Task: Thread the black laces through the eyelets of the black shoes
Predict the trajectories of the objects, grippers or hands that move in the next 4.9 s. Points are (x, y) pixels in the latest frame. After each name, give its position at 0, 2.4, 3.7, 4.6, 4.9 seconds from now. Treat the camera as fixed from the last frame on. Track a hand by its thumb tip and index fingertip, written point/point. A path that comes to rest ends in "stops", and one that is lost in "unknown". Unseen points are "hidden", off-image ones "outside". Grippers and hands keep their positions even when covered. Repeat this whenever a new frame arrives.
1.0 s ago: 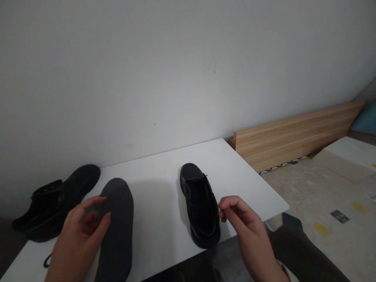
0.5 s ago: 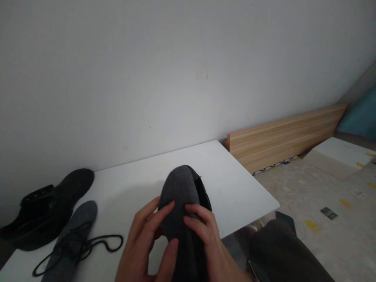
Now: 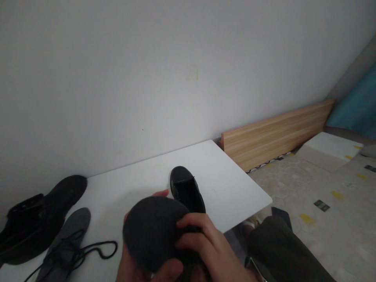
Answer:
dark gray insole: (164, 243) (195, 209) hidden hidden hidden
black leather shoe: (188, 194) (180, 195) (181, 208) (181, 206) (182, 204)
left hand: (170, 248)/(158, 205) (176, 205)/(176, 180) (173, 212)/(177, 180) stops
right hand: (195, 262)/(175, 247) (210, 222)/(205, 232) (184, 193)/(183, 198) (188, 208)/(187, 215) (188, 216)/(188, 216)

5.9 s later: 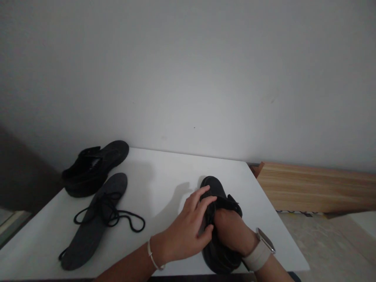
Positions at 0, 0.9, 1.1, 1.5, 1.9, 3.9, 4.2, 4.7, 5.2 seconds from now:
black shoelace: (105, 208) (105, 208) (113, 207) (118, 204) (190, 162) (213, 185) (214, 185) (212, 183) (213, 181)
left hand: (207, 226)/(218, 199) (103, 194)/(111, 199) (105, 196)/(110, 199) (113, 189)/(113, 190) (182, 141)/(177, 137) (124, 149)/(121, 147) (151, 160)/(150, 157) (211, 193)/(206, 191) (211, 192)/(206, 192)
right hand: (219, 221)/(213, 222) (254, 237)/(247, 234) (256, 243)/(250, 242) (260, 250)/(252, 251) (251, 271)/(243, 281) (311, 211)/(329, 222) (278, 201)/(285, 201) (242, 197)/(241, 196) (236, 197)/(237, 198)

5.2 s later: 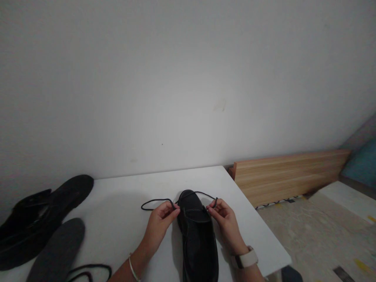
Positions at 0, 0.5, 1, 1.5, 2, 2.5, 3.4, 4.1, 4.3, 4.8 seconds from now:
left hand: (181, 209)/(179, 211) (182, 211)/(179, 212) (182, 212)/(180, 212) (181, 212)/(181, 211) (179, 208)/(182, 211) (180, 208)/(181, 212) (179, 207)/(181, 215) (181, 212)/(179, 215) (180, 212)/(181, 214) (176, 212)/(171, 221)
right hand: (208, 208)/(211, 208) (209, 208)/(211, 208) (208, 208)/(211, 209) (208, 208)/(210, 209) (208, 209)/(211, 210) (208, 209)/(211, 210) (206, 211)/(209, 209) (204, 210)/(208, 209) (206, 214)/(207, 216) (217, 220)/(213, 217)

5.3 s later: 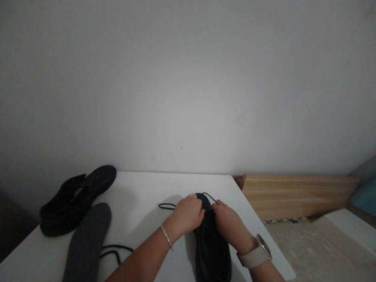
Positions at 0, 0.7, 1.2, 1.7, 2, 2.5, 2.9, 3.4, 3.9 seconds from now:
black leather shoe: (211, 238) (210, 243) (215, 250) stops
black shoelace: (204, 194) (207, 193) (213, 203) (220, 206) (215, 207) (212, 211) (213, 210) (214, 204) (214, 203)
left hand: (204, 209)/(202, 212) (207, 212)/(205, 207) (213, 197)/(214, 198) (204, 189)/(201, 201) (193, 203)/(188, 226) (193, 190)/(192, 189) (202, 185)/(200, 183) (199, 189)/(196, 186) (192, 204)/(189, 203)
right hand: (220, 213)/(211, 214) (218, 210)/(211, 213) (215, 199)/(214, 202) (227, 199)/(226, 197) (223, 205)/(221, 204) (219, 209)/(217, 208) (217, 212)/(214, 213) (222, 203)/(218, 201) (221, 202)/(217, 201)

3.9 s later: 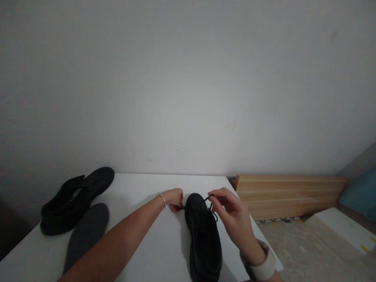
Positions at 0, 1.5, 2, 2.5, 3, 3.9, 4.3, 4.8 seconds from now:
black leather shoe: (204, 237) (200, 239) (199, 241) (200, 242) (197, 252) stops
black shoelace: (207, 201) (222, 192) (204, 206) (201, 219) (235, 192) (264, 191) (239, 223) (219, 229)
left hand: (187, 204)/(185, 203) (195, 202)/(200, 207) (208, 224)/(205, 207) (203, 222)/(205, 209) (198, 195)/(200, 197) (255, 196)/(258, 201) (207, 166)/(211, 166) (183, 238)/(183, 228)
right hand: (211, 198)/(207, 196) (254, 175)/(257, 170) (232, 196)/(232, 193) (243, 219)/(246, 216) (274, 157)/(277, 155) (285, 188)/(290, 186) (337, 197)/(333, 194) (319, 236)/(315, 232)

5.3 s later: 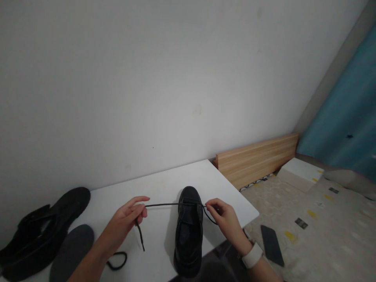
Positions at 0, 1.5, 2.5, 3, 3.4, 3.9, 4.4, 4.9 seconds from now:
black shoelace: (182, 204) (172, 208) (178, 201) (179, 202) (179, 202) (182, 203) (186, 205) (189, 205)
left hand: (146, 204)/(150, 202) (142, 225)/(142, 225) (176, 199)/(169, 205) (176, 201)/(169, 208) (176, 203)/(170, 202) (179, 204)/(175, 203) (180, 204)/(183, 206) (179, 211)/(187, 205)
right hand: (206, 204)/(205, 207) (199, 206)/(201, 208) (199, 208)/(201, 210) (199, 207)/(201, 210) (200, 207)/(202, 208) (200, 206)/(200, 208) (198, 211)/(196, 207) (200, 210)/(193, 209)

